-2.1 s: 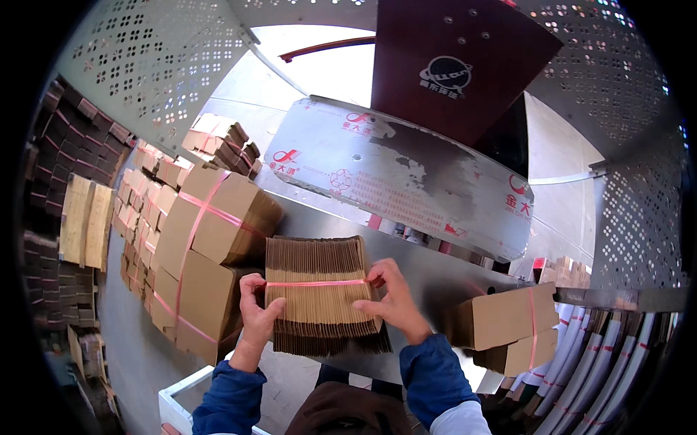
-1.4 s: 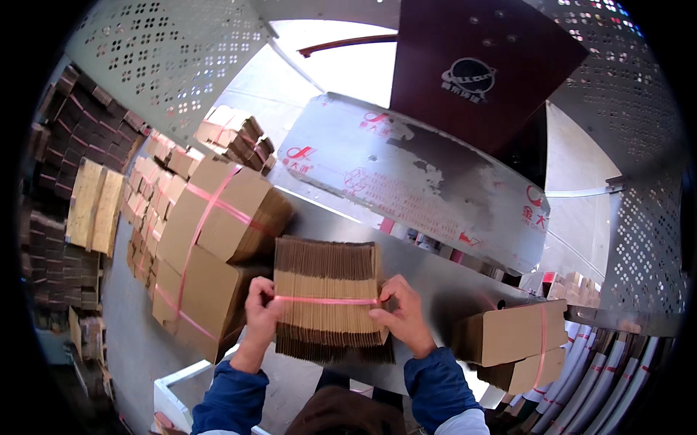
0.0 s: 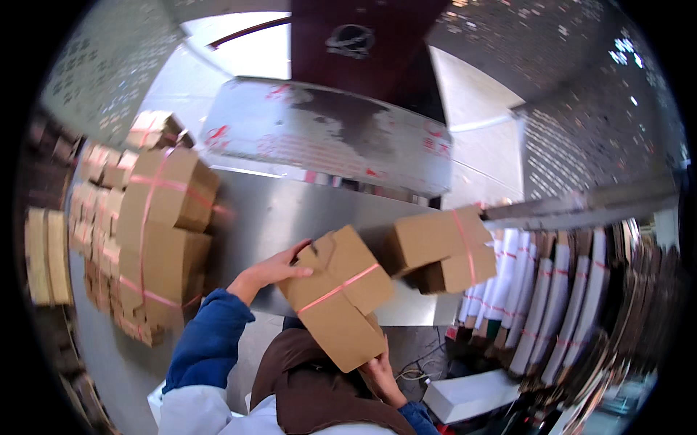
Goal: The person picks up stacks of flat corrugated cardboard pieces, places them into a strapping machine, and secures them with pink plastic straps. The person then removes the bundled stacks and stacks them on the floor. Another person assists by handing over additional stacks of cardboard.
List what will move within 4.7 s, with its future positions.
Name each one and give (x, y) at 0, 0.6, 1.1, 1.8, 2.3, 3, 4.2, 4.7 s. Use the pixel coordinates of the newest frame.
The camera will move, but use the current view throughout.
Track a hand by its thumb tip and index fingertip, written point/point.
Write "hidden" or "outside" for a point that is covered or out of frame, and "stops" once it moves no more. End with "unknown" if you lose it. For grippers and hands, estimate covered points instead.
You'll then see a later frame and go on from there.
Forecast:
small strapped cardboard bundle: (335, 294) (352, 297) (361, 294) (352, 293) (330, 241) (353, 198) (359, 184) (361, 182)
small strapped cardboard bundle: (441, 250) (441, 250) (441, 250) (432, 252) (420, 213) (446, 185) (447, 178) (451, 172)
left hand: (309, 277)/(308, 248) (318, 310)/(314, 299) (319, 308)/(313, 300) (321, 307)/(311, 296) (301, 252)/(288, 238) (320, 206)/(312, 194) (324, 172)/(318, 178) (330, 171)/(320, 181)
right hand: (381, 352)/(378, 335) (414, 312)/(414, 304) (416, 309)/(421, 298) (472, 277)/(466, 263) (456, 248)/(454, 237) (466, 225)/(480, 214) (420, 227)/(416, 207) (420, 222)/(416, 202)

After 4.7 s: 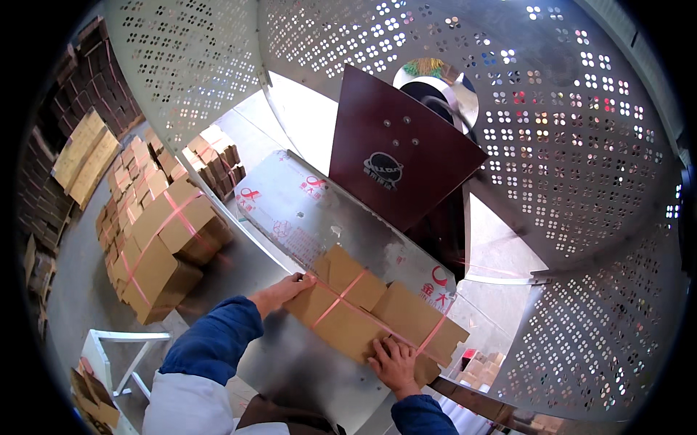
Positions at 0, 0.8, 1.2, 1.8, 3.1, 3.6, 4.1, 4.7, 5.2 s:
small strapped cardboard bundle: (338, 302) (339, 301) (335, 298) (336, 301) (319, 409) (336, 420) (351, 417) (361, 425) (361, 425)
small strapped cardboard bundle: (423, 330) (417, 332) (412, 329) (416, 333) (364, 354) (376, 361) (393, 361) (393, 369) (393, 369)
cross-strapped double cardboard bundle: (172, 248) (172, 248) (172, 248) (172, 248) (172, 248) (172, 248) (172, 248) (175, 248) (251, 306)
left hand: (315, 280)/(310, 281) (309, 276)/(309, 278) (308, 271)/(306, 273) (386, 261)/(377, 266) (304, 352)/(308, 357) (346, 358)/(349, 359) (362, 359)/(361, 352) (147, 222)/(155, 214) (225, 282)/(234, 275)
right hand: (371, 359)/(376, 342) (369, 358)/(376, 341) (365, 356)/(372, 338) (361, 365)/(371, 345) (370, 414)/(388, 400) (377, 416)/(380, 401) (399, 415)/(419, 412) (181, 307)/(204, 303) (255, 359)/(276, 355)

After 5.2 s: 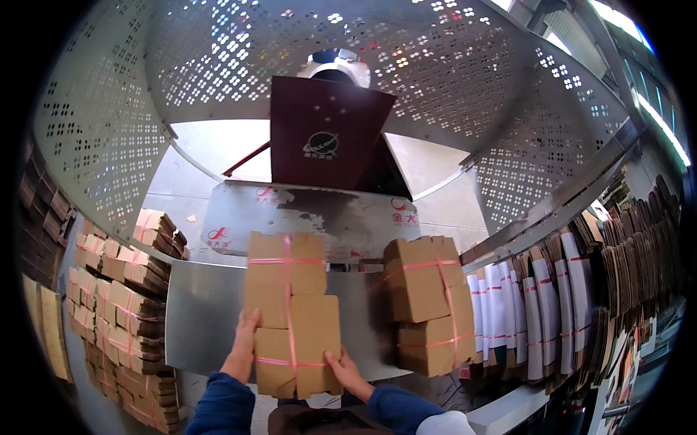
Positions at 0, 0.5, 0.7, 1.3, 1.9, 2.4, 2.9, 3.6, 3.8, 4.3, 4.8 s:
small strapped cardboard bundle: (438, 337) (438, 337) (438, 337) (424, 334) (428, 320) (433, 326) (437, 325) (432, 324) (431, 324) (428, 329) (438, 323)
small strapped cardboard bundle: (423, 277) (423, 277) (423, 277) (407, 271) (417, 259) (418, 259) (419, 258) (416, 260) (416, 260) (412, 260) (424, 261)
cross-strapped double cardboard bundle: (291, 313) (342, 311) (339, 314) (340, 303) (352, 291) (356, 291) stops
left hand: (256, 311)/(255, 306) (321, 309)/(308, 304) (317, 313)/(292, 299) (326, 297)/(310, 288) (364, 277)/(351, 255) (377, 285)/(365, 264) (376, 285)/(365, 263) (375, 286)/(365, 262) (375, 286)/(365, 263) (369, 284)/(360, 260) (344, 258)/(323, 250)
right hand: (327, 354)/(335, 341) (381, 343)/(379, 342) (405, 353)/(404, 337) (447, 306)/(440, 306) (426, 284)/(429, 265) (418, 288)/(421, 268) (419, 285)/(422, 265) (417, 285)/(421, 265) (417, 286)/(421, 265) (417, 282)/(421, 263) (451, 292)/(456, 296)

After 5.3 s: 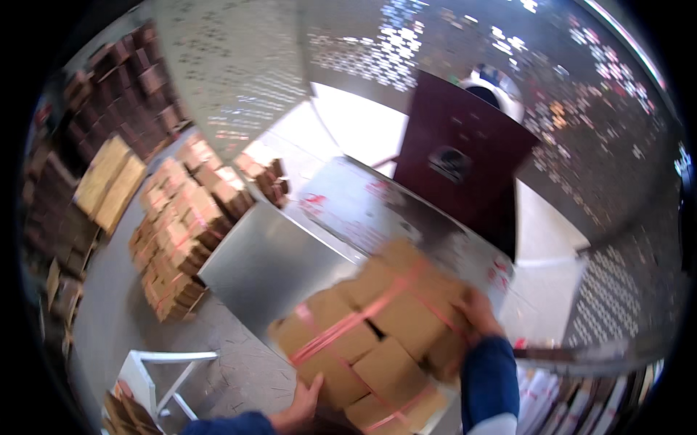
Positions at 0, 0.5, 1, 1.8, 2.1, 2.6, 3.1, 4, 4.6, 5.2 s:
small strapped cardboard bundle: (441, 332) (406, 311) (451, 300) (464, 277) (478, 270) (476, 262) (474, 265) (477, 271) (456, 272) (388, 303)
small strapped cardboard bundle: (394, 288) (355, 381) (417, 376) (440, 351) (452, 349) (457, 334) (451, 338) (455, 347) (422, 348) (372, 379)
cross-strapped double cardboard bundle: (351, 364) (435, 390) (484, 373) (503, 345) (515, 339) (518, 323) (514, 328) (515, 334) (496, 337) (460, 343)
left hand: (331, 371)/(327, 357) (321, 311)/(316, 291) (365, 322)/(353, 300) (408, 273)/(400, 248) (426, 310)/(432, 290) (426, 316)/(432, 296) (426, 317)/(432, 296) (423, 317)/(432, 295) (395, 273)/(382, 259) (360, 306)/(361, 306)
right hand: (452, 303)/(464, 291) (437, 392)/(449, 381) (471, 377)/(481, 370) (471, 343)/(488, 327) (468, 348)/(486, 333) (464, 352)/(482, 334) (464, 349)/(483, 333) (466, 349)/(483, 333) (498, 375)/(498, 373) (454, 313)/(452, 312)

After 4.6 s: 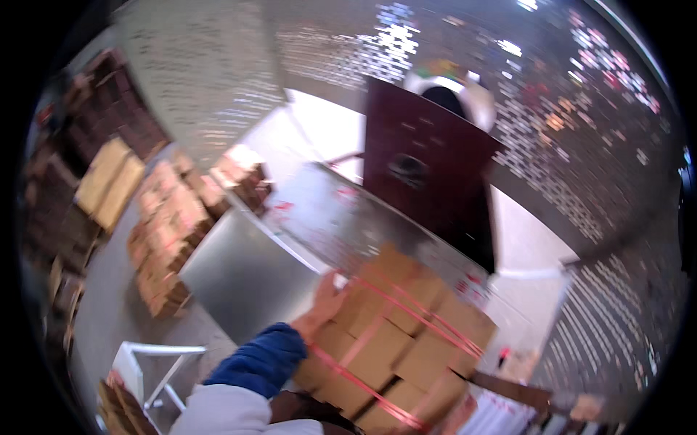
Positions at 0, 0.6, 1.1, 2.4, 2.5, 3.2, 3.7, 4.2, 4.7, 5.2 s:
small strapped cardboard bundle: (387, 294) (360, 303) (284, 324) (105, 289) (106, 292) (112, 269) (117, 246) (123, 245) stops
small strapped cardboard bundle: (346, 364) (341, 376) (284, 401) (116, 311) (118, 312) (122, 286) (122, 263) (114, 252) stops
cross-strapped double cardboard bundle: (430, 364) (426, 348) (355, 343) (126, 256) (127, 258) (131, 244) (135, 234) (123, 231) stops
left hand: (350, 284)/(339, 269) (324, 312)/(328, 312) (254, 353)/(268, 348) (108, 319)/(115, 316) (110, 322)/(117, 319) (116, 301)/(122, 300) (114, 262)/(115, 269) (126, 260)/(124, 259) (117, 254)/(118, 252) (128, 276)/(129, 275)
right hand: (460, 394)/(462, 390) (405, 329)/(409, 326) (297, 325)/(305, 322) (132, 238)/(142, 246) (133, 240)/(143, 248) (132, 227)/(138, 237) (142, 233)/(151, 232) (74, 216)/(73, 213) (38, 202)/(35, 201) (55, 194)/(53, 189)

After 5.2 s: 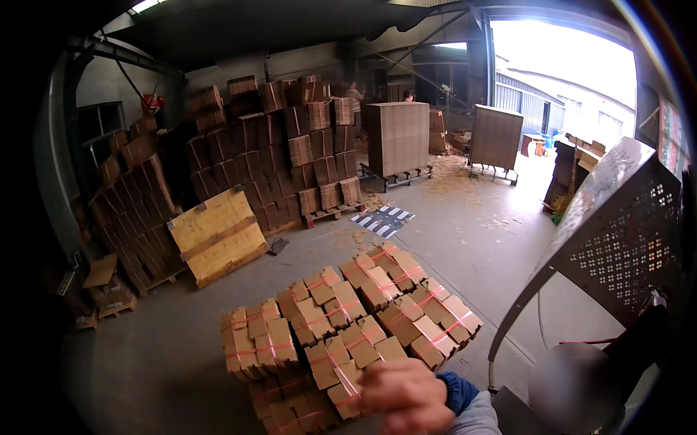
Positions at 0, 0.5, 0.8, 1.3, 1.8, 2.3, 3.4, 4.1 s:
left hand: (323, 434)/(317, 426) outside outside unknown
right hand: (365, 418)/(360, 407) outside outside unknown

